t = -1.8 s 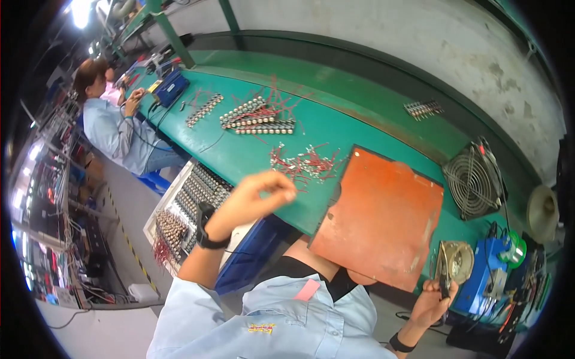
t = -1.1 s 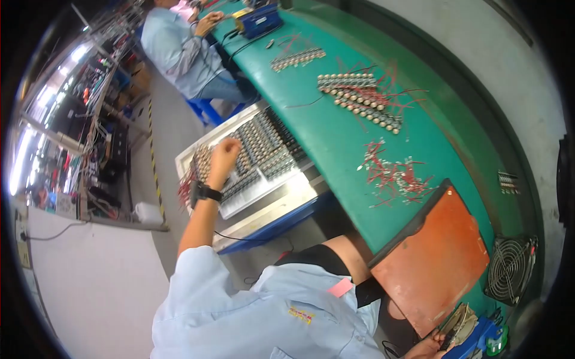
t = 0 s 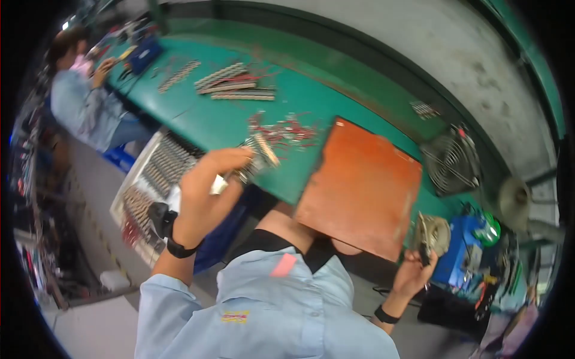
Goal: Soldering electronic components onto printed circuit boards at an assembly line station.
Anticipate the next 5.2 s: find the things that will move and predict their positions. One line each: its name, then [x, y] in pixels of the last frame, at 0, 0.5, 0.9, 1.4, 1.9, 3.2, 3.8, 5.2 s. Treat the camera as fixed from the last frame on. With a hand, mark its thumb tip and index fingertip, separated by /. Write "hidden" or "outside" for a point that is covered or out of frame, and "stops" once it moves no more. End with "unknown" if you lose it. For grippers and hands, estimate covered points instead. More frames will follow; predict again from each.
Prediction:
black and blue soldering iron: [423, 250] [424, 255] [426, 257] [414, 226] [399, 220] [363, 235] [390, 232] [401, 213]
black circuit board strip: [250, 160] [355, 206] [354, 205] [356, 205] [364, 203] [355, 208] [361, 220] [349, 212]
short red wire: hidden hidden hidden hidden hidden [277, 179] hidden [331, 188]
left hand: [240, 174]/[241, 159] [332, 234]/[345, 225] [319, 228]/[333, 221] [343, 208]/[362, 191] [335, 248]/[349, 230] [272, 176]/[270, 181] [324, 204]/[322, 207] [326, 193]/[320, 191]
right hand: [429, 270]/[435, 250] [430, 274]/[432, 251] [433, 274]/[434, 251] [416, 241]/[423, 220] [396, 236]/[407, 216] [347, 234]/[366, 209] [376, 235]/[393, 213] [390, 232]/[409, 208]

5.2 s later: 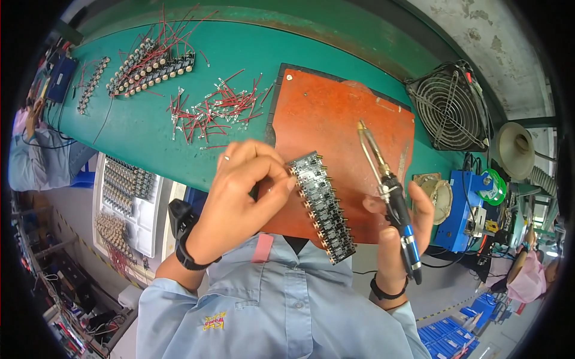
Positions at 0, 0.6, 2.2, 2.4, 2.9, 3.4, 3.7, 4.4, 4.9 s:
black and blue soldering iron: [395, 201] [385, 220] [368, 220] [367, 220] [385, 212] [367, 217] [369, 217] [408, 211] [393, 219]
short red wire: [293, 178] [298, 168] [300, 166] [300, 166] [301, 165] [300, 165] [300, 164] [286, 170] [286, 170]
short red wire: [214, 147] [214, 147] [214, 147] [214, 147] [214, 147] [214, 147] [214, 147] [214, 147] [265, 179]
left hand: [286, 186]/[278, 186] [288, 175]/[278, 176] stops
right hand: [382, 234]/[406, 188] [378, 251]/[399, 212] [360, 250]/[380, 213] [358, 251]/[379, 214] [374, 251]/[399, 212] [360, 252]/[382, 212] [363, 253]/[385, 211] [404, 239]/[420, 207] [388, 245]/[406, 211]

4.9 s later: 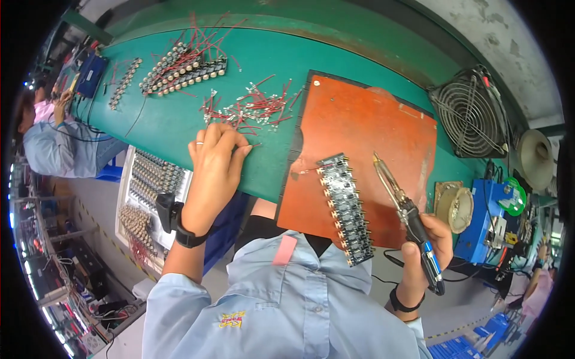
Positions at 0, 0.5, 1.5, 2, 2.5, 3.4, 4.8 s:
black and blue soldering iron: [413, 223] [400, 217] [417, 234] [389, 234] [388, 232] [389, 229] [416, 231]
short red wire: [295, 176] [349, 214] [332, 177] [333, 179] [333, 178] [334, 177] [317, 179]
left hand: [245, 149]/[242, 146] [335, 213]/[332, 208] [324, 182]/[314, 182] [318, 182]/[310, 182] [317, 182]/[310, 182] [318, 182]/[310, 181] [245, 136]/[244, 133]
right hand: [407, 248]/[427, 215] [384, 256]/[402, 202] [397, 268]/[428, 233] [377, 264]/[401, 231] [377, 261]/[400, 228] [379, 256]/[401, 224] [406, 252]/[425, 221]

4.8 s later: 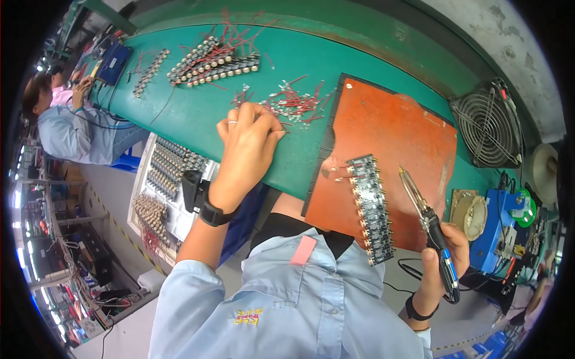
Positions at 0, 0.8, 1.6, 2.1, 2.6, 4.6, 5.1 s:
black and blue soldering iron: [435, 233] [419, 217] [437, 223] [438, 220] [424, 225] [411, 243] [429, 236]
short red wire: hidden [380, 216] [365, 186] [377, 212] [368, 211] [364, 185] [364, 184]
left hand: [275, 132]/[275, 129] [368, 213]/[363, 212] [355, 192]/[347, 190] [362, 214]/[357, 210] [354, 216]/[350, 211] [346, 190]/[340, 190] [348, 189]/[340, 190]
right hand: [425, 253]/[443, 225] [402, 251]/[420, 209] [419, 260]/[445, 224] [431, 259]/[448, 219] [407, 265]/[435, 223] [402, 274]/[426, 240] [415, 267]/[442, 234]

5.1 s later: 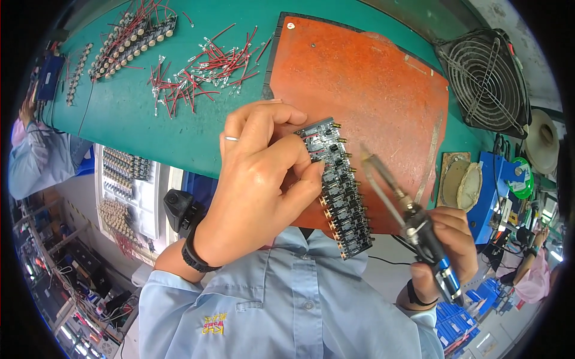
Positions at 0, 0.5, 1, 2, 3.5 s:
black and blue soldering iron: [419, 227] [435, 223] [431, 222] [395, 208] [427, 210]
short red wire: [324, 163] [313, 169] [302, 175] [302, 175] hidden
short red wire: hidden hidden hidden [357, 239] [304, 196]
left hand: [304, 168]/[293, 172] [290, 155]/[276, 153] [205, 92]/[203, 88] [340, 238]/[349, 235] [312, 199]/[303, 197]
right hand: [400, 268]/[435, 226] [425, 255]/[446, 214] [422, 253]/[443, 212] [367, 240]/[391, 202] [394, 250]/[430, 205]

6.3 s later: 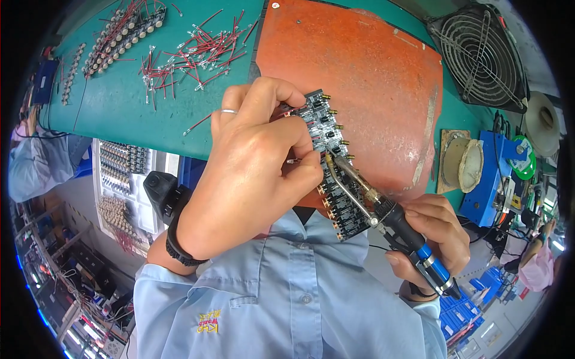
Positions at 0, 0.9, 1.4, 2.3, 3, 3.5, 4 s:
black and blue soldering iron: [393, 223] [438, 209] [443, 202] [411, 184] [404, 181] [399, 180] [391, 181]
black circuit board strip: [332, 165] [341, 148] [336, 143] stops
short red wire: [304, 159] [303, 141] [303, 130] stops
short red wire: [198, 124] [198, 124] [205, 124] [349, 205] [352, 208] [363, 213] [356, 214]
left hand: [296, 157]/[291, 155] [329, 168]/[330, 83] [196, 132]/[189, 126] [337, 208]/[328, 206] [336, 207]/[322, 206] [344, 209]/[338, 206] [339, 209]/[329, 207]
right hand: [381, 261]/[411, 216] [426, 246]/[449, 200] [435, 242]/[453, 192] [381, 221]/[407, 183] [371, 223]/[402, 178] [374, 213]/[402, 175] [362, 213]/[388, 174]

